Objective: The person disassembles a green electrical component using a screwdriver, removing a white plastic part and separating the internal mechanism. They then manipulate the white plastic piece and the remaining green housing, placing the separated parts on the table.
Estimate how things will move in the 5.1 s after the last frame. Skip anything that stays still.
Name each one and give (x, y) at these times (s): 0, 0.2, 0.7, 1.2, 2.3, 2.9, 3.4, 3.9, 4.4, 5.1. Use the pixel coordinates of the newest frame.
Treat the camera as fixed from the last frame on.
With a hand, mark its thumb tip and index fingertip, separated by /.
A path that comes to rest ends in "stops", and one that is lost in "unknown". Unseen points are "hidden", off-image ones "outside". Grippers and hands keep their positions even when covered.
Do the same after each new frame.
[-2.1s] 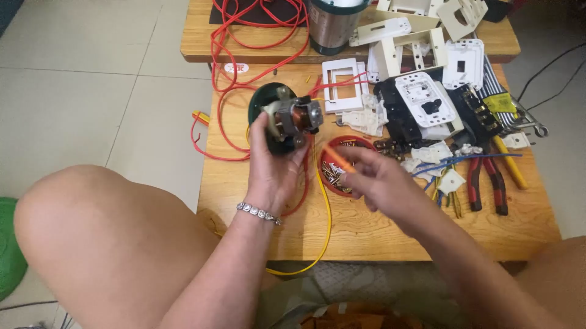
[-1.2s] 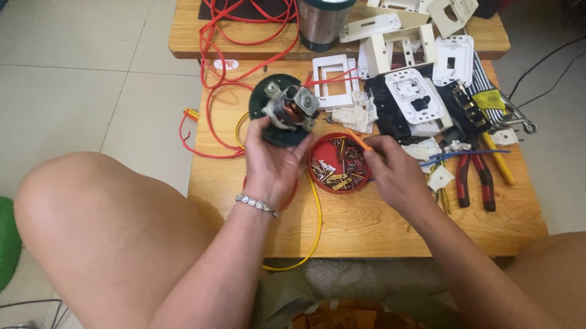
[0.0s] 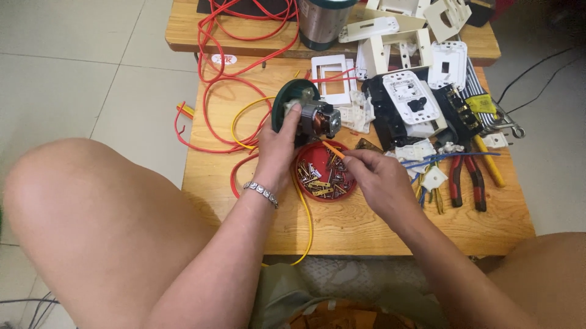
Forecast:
electric motor with green round housing: (305, 113) (304, 112) (303, 112) (305, 114) (317, 112) (320, 114) (324, 118) (322, 116) stops
orange screwdriver: (338, 154) (339, 154) (339, 153) (342, 159) (350, 162) (345, 160) (343, 162) (343, 161) (343, 160) (349, 164)
left hand: (297, 105)/(290, 110) (297, 103)/(291, 110) (295, 103)/(292, 109) (299, 103)/(293, 108) (318, 103)/(301, 102) (320, 107)/(305, 103) (323, 110)/(308, 102) (323, 109)/(308, 101) stops
right hand: (345, 162)/(340, 158) (346, 162)/(342, 158) (351, 161)/(344, 158) (350, 158)/(344, 164) (349, 170)/(344, 154) (353, 171)/(349, 161) (349, 171)/(344, 165) (352, 169)/(345, 159) (352, 166)/(342, 160) (345, 177)/(345, 157)

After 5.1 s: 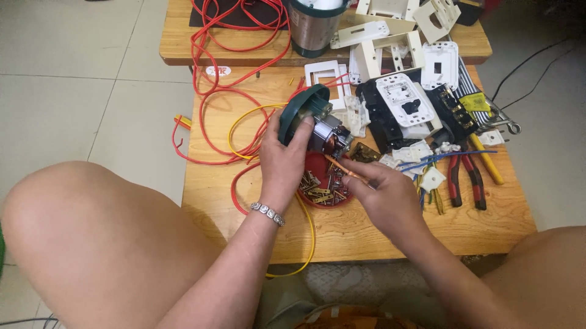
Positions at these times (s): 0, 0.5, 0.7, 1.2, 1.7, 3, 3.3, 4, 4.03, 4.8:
electric motor with green round housing: (314, 123) (315, 124) (316, 125) (316, 125) (314, 125) (312, 124) (313, 125) (310, 125) (310, 125) (303, 127)
left hand: (314, 118)/(300, 110) (314, 120)/(300, 113) (316, 121)/(300, 113) (315, 121)/(300, 114) (312, 120)/(296, 111) (312, 120)/(295, 110) (312, 120)/(294, 111) (310, 118)/(296, 116) (309, 118)/(296, 116) (297, 118)/(287, 122)
right hand: (344, 184)/(344, 164) (344, 184)/(346, 164) (348, 174)/(339, 170) (347, 175)/(343, 165) (346, 183)/(346, 167) (344, 184)/(345, 164) (350, 173)/(342, 165) (344, 185)/(343, 164) (345, 183)/(343, 165) (347, 179)/(343, 161)

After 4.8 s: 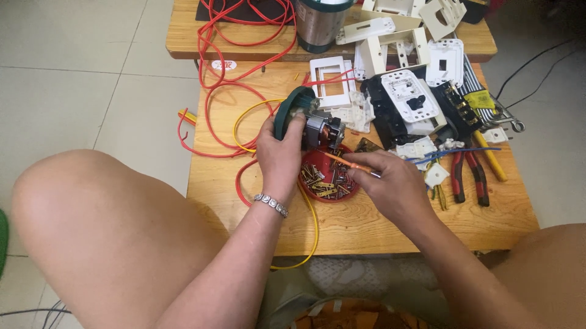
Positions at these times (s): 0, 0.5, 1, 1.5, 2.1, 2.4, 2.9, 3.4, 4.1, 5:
electric motor with green round housing: (308, 122) (308, 123) (308, 123) (308, 122) (309, 124) (309, 124) (310, 123) (311, 124) (310, 124) (295, 114)
orange screwdriver: (351, 164) (349, 163) (347, 164) (343, 163) (345, 165) (341, 164) (342, 166) (345, 164) (349, 167) (347, 141)
left hand: (302, 113)/(292, 118) (302, 114)/(293, 119) (303, 114)/(294, 121) (304, 113)/(293, 118) (304, 113)/(294, 118) (307, 113)/(296, 117) (308, 116)/(294, 119) (310, 118)/(296, 120) (308, 118)/(294, 117) (282, 105)/(281, 118)
right hand: (352, 175)/(348, 157) (351, 174)/(346, 156) (350, 172)/(345, 158) (353, 170)/(346, 163) (349, 178)/(345, 160) (351, 173)/(343, 164) (349, 178)/(341, 162) (353, 175)/(345, 160) (354, 178)/(345, 161) (340, 150)/(335, 148)

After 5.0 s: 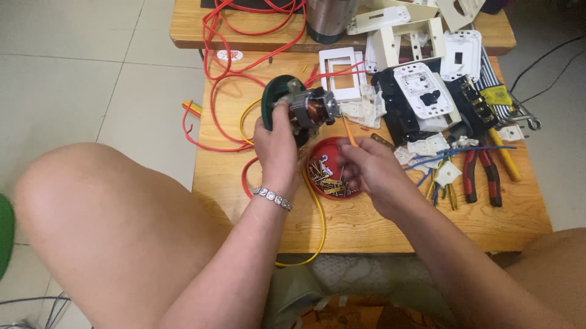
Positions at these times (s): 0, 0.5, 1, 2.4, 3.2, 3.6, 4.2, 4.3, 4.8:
electric motor with green round housing: (298, 109) (308, 110) (320, 128) (304, 126) stops
orange screwdriver: (351, 137) (349, 138) (372, 144) (353, 177) (346, 169) (348, 172) stops
left hand: (284, 99)/(283, 112) (295, 101)/(294, 111) (325, 114)/(305, 111) (315, 110)/(277, 122) (318, 117)/(279, 125) (318, 118)/(279, 125) (317, 121)/(283, 128) stops
right hand: (343, 146)/(338, 144) (336, 145)/(344, 137) (354, 147)/(358, 137) (354, 175)/(348, 163) (352, 168)/(341, 159) (353, 165)/(343, 157) (350, 167)/(341, 158) (348, 167)/(341, 158) (350, 167)/(345, 154)

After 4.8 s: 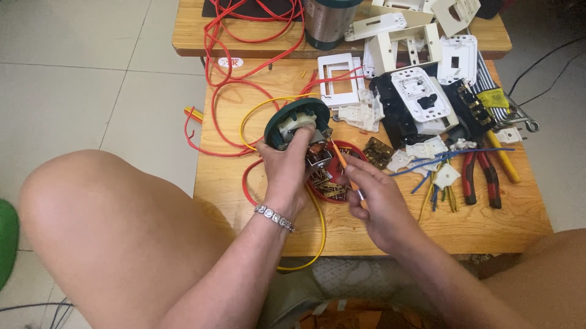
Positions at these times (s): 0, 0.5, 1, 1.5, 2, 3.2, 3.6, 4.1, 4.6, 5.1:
orange screwdriver: (349, 174) (346, 160) (352, 173) (344, 158) (343, 162) (342, 166) (345, 159) stops

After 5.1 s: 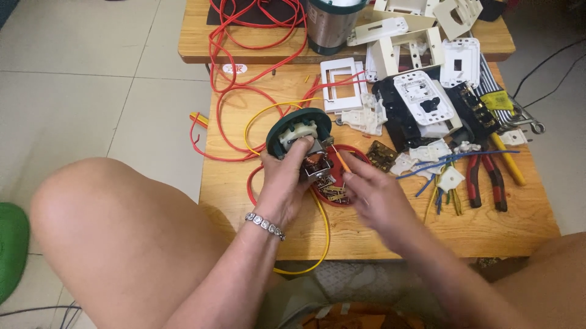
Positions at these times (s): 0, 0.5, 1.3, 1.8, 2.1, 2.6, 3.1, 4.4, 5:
orange screwdriver: (344, 164) (345, 173) (357, 177) (349, 164) (348, 168) (348, 169) (352, 186) (358, 187) (350, 174)
right hand: (347, 175)/(340, 158) (351, 172)/(335, 164) (355, 158)/(343, 151) (345, 174)/(345, 157) (345, 183)/(345, 166) (342, 183)/(343, 158) (346, 178)/(340, 164) (348, 170)/(336, 175) (346, 182)/(345, 161)

